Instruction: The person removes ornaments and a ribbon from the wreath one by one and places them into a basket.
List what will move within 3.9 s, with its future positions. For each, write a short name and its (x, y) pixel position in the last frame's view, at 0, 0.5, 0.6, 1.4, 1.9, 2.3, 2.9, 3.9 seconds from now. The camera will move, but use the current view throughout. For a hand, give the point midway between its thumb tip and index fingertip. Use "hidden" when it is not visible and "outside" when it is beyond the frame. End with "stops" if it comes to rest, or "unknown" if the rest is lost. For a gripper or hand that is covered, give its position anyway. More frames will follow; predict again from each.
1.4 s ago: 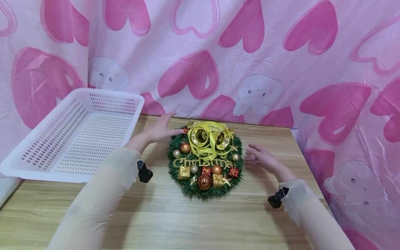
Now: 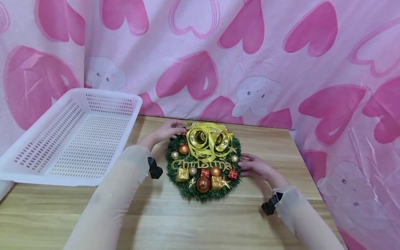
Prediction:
orange ball ornament: (184, 149) (184, 149) (184, 149) (184, 148) (184, 147) (183, 144) (178, 134) (159, 117)
left hand: (186, 127) (185, 138) (185, 142) (186, 150) (186, 148) (185, 145) (181, 136) (162, 118)

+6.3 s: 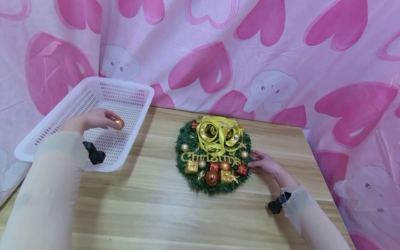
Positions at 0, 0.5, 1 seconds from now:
orange ball ornament: (119, 124) (121, 137) (121, 137)
left hand: (121, 125) (123, 118) (138, 106)

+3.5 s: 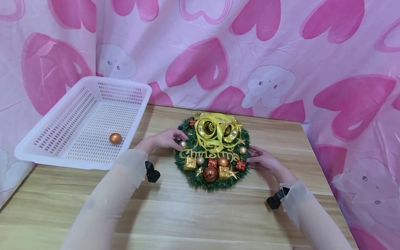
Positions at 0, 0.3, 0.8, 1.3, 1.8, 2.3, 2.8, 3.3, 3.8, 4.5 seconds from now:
small pale gold ball ornament: (183, 144) (183, 143) (184, 141) (183, 139) (184, 137) (183, 134) (180, 129) (174, 122) (163, 111) (141, 101)
left hand: (185, 145) (185, 146) (185, 143) (185, 141) (185, 139) (184, 136) (182, 131) (176, 123) (165, 113) (143, 101)

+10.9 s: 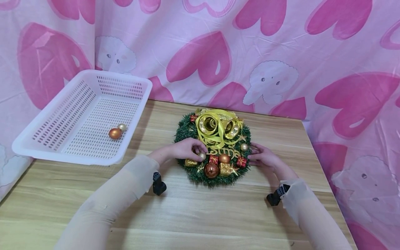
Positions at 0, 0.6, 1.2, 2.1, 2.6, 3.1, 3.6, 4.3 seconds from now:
small pale gold ball ornament: (202, 155) (201, 148) (198, 144) (187, 127) (172, 115) (154, 106) (137, 104) (115, 106)
left hand: (206, 157) (204, 150) (201, 145) (190, 128) (176, 114) (158, 104) (140, 101) (119, 104)

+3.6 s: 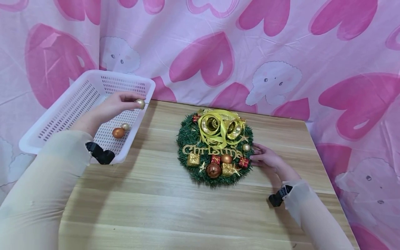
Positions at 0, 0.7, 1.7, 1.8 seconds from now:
small pale gold ball ornament: (140, 103) (119, 105) (131, 105) (131, 105)
left hand: (143, 101) (123, 104) (119, 101) (123, 99)

